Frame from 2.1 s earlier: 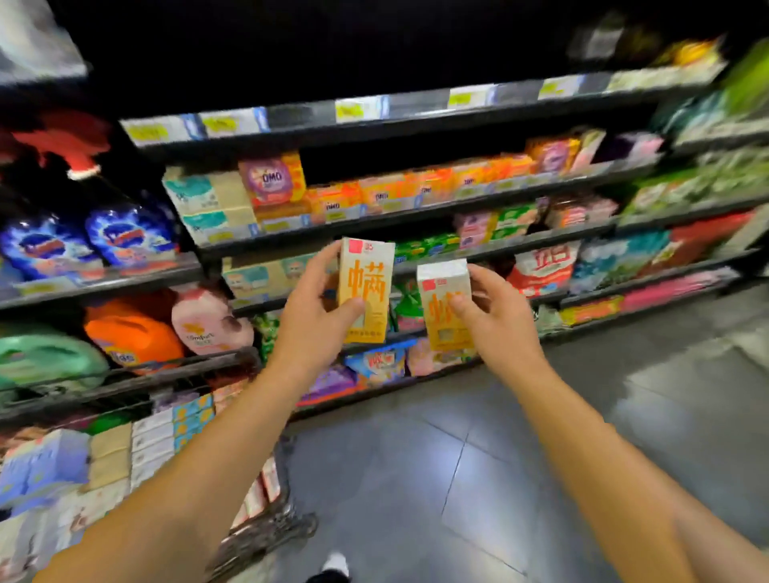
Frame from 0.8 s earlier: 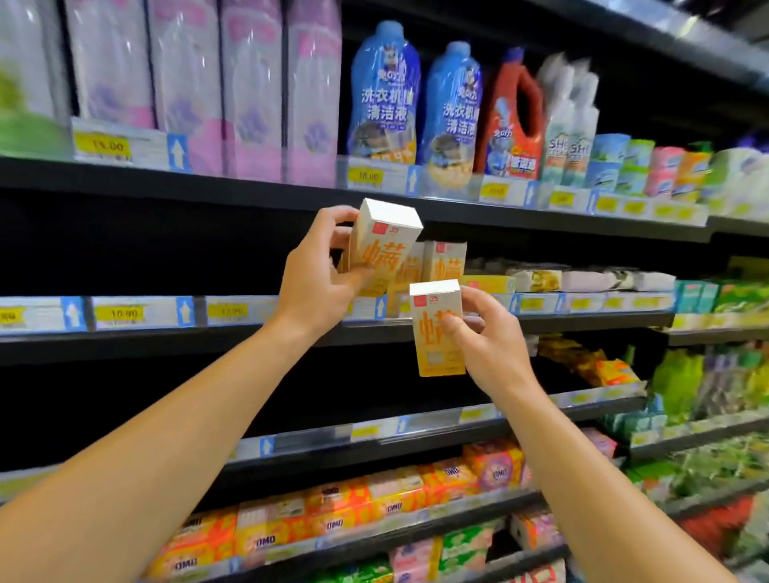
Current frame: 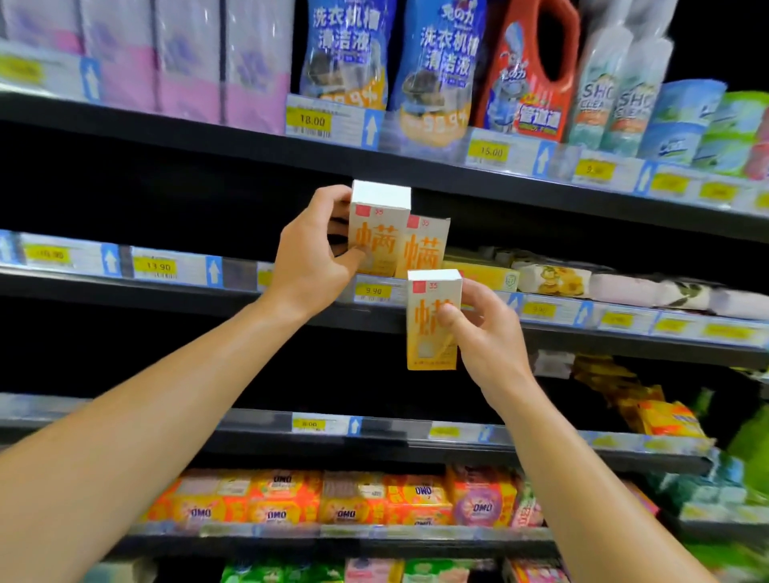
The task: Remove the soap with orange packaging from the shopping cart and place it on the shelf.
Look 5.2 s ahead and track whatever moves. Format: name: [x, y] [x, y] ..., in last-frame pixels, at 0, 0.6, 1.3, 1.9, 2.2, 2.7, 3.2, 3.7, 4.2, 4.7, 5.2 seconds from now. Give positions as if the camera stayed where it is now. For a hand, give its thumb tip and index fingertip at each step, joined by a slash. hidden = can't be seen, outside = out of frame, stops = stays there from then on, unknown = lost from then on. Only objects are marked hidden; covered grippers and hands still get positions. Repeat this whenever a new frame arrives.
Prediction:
orange and white soap box: [379, 228] [374, 237] [375, 246] [374, 247] [373, 247] [364, 225] hidden hidden hidden hidden hidden
orange and white soap box: [433, 320] [431, 319] [428, 320] [425, 321] [424, 321] [402, 270] [369, 227] [366, 225] [364, 231] [373, 244] [374, 244]
left hand: [368, 246]/[357, 194] [367, 253]/[355, 190] [366, 256]/[360, 197] [366, 252]/[359, 198] [367, 251]/[360, 198] [395, 286]/[387, 239] [359, 243]/[352, 196] [359, 241]/[350, 204] [361, 246]/[353, 215] [364, 255]/[355, 189] [364, 254]/[355, 193]
right hand: [442, 302]/[443, 275] [442, 296]/[441, 274] [439, 298]/[442, 273] [435, 301]/[440, 277] [435, 302]/[438, 277] [410, 257]/[419, 226] [385, 336]/[413, 282] [386, 329]/[414, 283] [385, 325]/[415, 281] [387, 323]/[418, 279] [385, 329]/[414, 285]

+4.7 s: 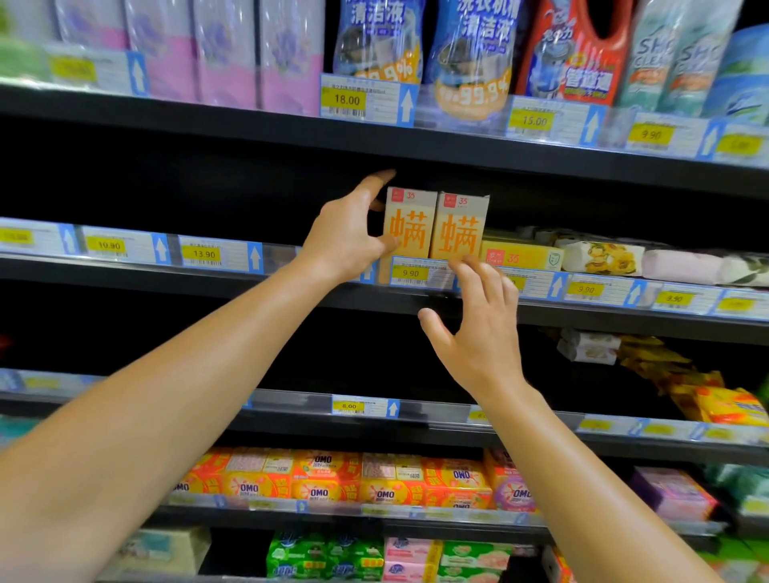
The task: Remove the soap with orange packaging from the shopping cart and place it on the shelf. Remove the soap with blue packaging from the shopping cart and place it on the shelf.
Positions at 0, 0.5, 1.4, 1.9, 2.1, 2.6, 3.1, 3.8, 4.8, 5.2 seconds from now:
left hand: [399, 238]/[390, 170] [399, 236]/[389, 175] [399, 243]/[377, 179] [254, 511]/[243, 445] outside unknown
right hand: [425, 305]/[456, 260] [423, 312]/[451, 267] [419, 319]/[446, 270] [299, 524]/[322, 452] outside outside outside outside outside outside

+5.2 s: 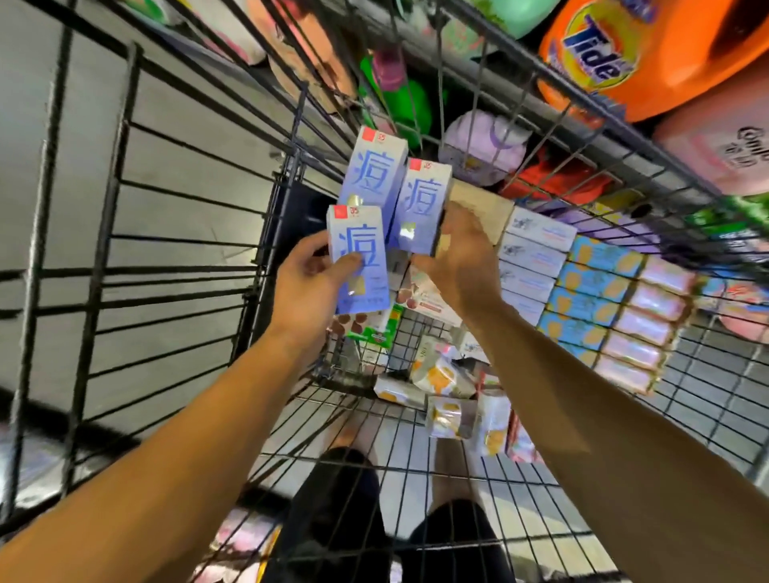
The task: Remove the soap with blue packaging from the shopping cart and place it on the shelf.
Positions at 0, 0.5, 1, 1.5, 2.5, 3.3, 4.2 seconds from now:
blue and white soap box: [359, 258] [362, 261] [460, 318] outside hidden hidden hidden
blue and white soap box: [421, 207] [435, 208] [571, 402] outside hidden hidden hidden
left hand: [358, 262]/[349, 237] [360, 266]/[351, 240] [492, 372]/[467, 309] outside unknown
right hand: [411, 254]/[434, 208] [419, 244]/[453, 211] [517, 417]/[546, 361] outside unknown

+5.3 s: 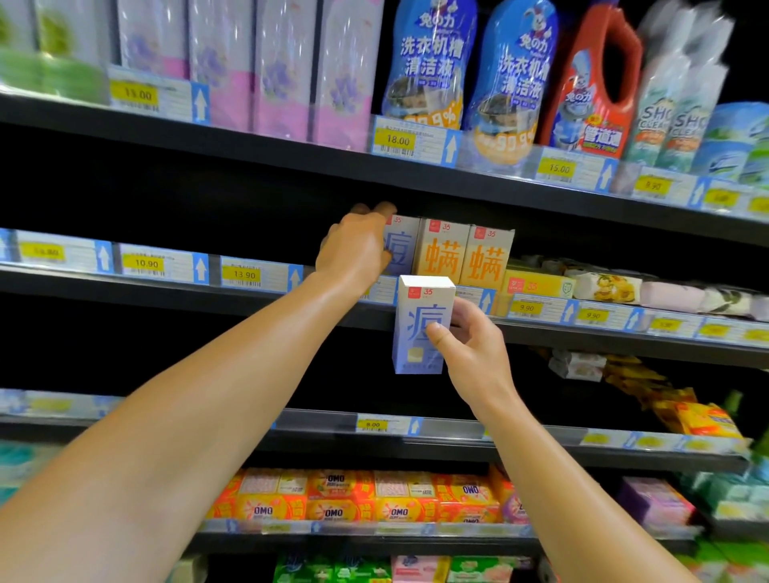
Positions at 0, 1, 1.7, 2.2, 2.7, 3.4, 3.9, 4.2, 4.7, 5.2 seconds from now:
blue and white soap box: [423, 325] [398, 231] [392, 246] [399, 249] [398, 251] hidden hidden hidden hidden hidden
left hand: [389, 248]/[389, 210] [380, 230]/[380, 179] [382, 238]/[373, 196] [390, 233]/[390, 201] [383, 257]/[371, 209] outside/[165, 527] outside unknown
right hand: [431, 322]/[434, 297] [404, 331]/[431, 285] [393, 340]/[418, 288] [393, 338]/[421, 285] [388, 341]/[420, 291] outside/[250, 533] outside unknown

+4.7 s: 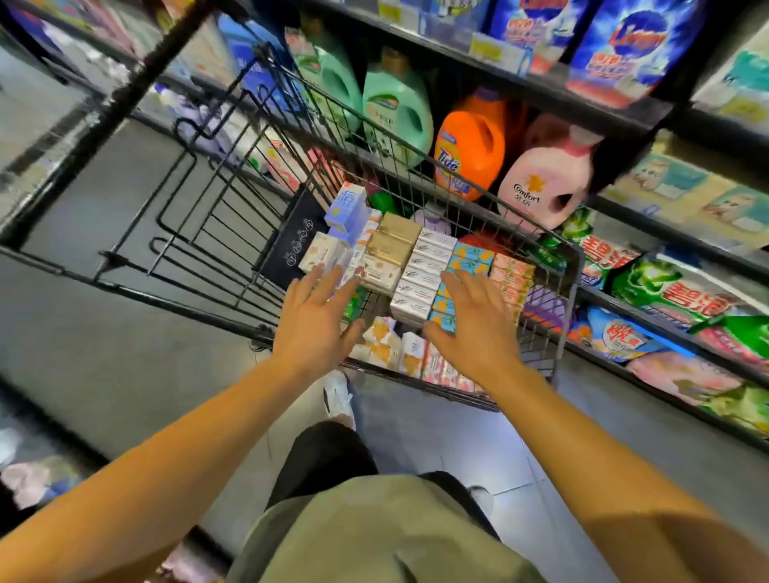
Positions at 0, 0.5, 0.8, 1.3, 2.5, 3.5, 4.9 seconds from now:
blue and white soap box: [345, 206] [345, 206] [345, 206] [354, 213] [317, 241] [430, 230] hidden
blue and white soap box: [345, 230] [345, 230] [345, 230] [345, 230] [350, 219] [515, 260] hidden
left hand: [361, 322]/[351, 285] [322, 251]/[316, 233] [326, 248]/[318, 233] [329, 236]/[319, 221] [316, 235]/[305, 221] [434, 227]/[435, 183] unknown
right hand: [425, 317]/[446, 267] [361, 243]/[383, 217] [343, 224]/[362, 213] [351, 224]/[354, 219] [332, 217]/[352, 209] [516, 261]/[538, 224] unknown

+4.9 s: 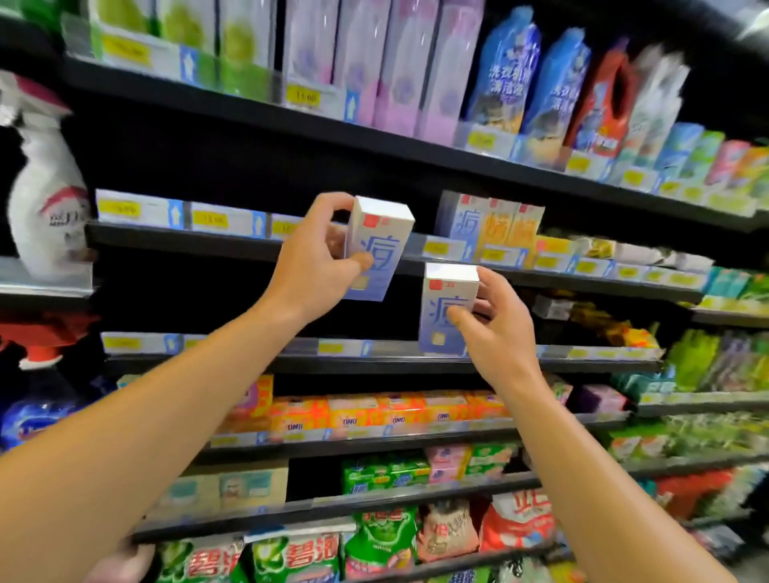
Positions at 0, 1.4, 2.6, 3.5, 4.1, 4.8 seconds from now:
blue and white soap box: [376, 249] [426, 215] [433, 214] hidden hidden hidden
blue and white soap box: [447, 309] [480, 263] [473, 271] [452, 201] [448, 204] [434, 215]
left hand: [371, 254]/[361, 209] [422, 219]/[417, 180] [429, 216]/[422, 173] [435, 214]/[430, 186] [433, 214]/[426, 190] [421, 213]/[406, 213]
right hand: [451, 307]/[462, 268] [477, 262]/[487, 234] [471, 269]/[479, 242] [435, 300]/[451, 258] stops

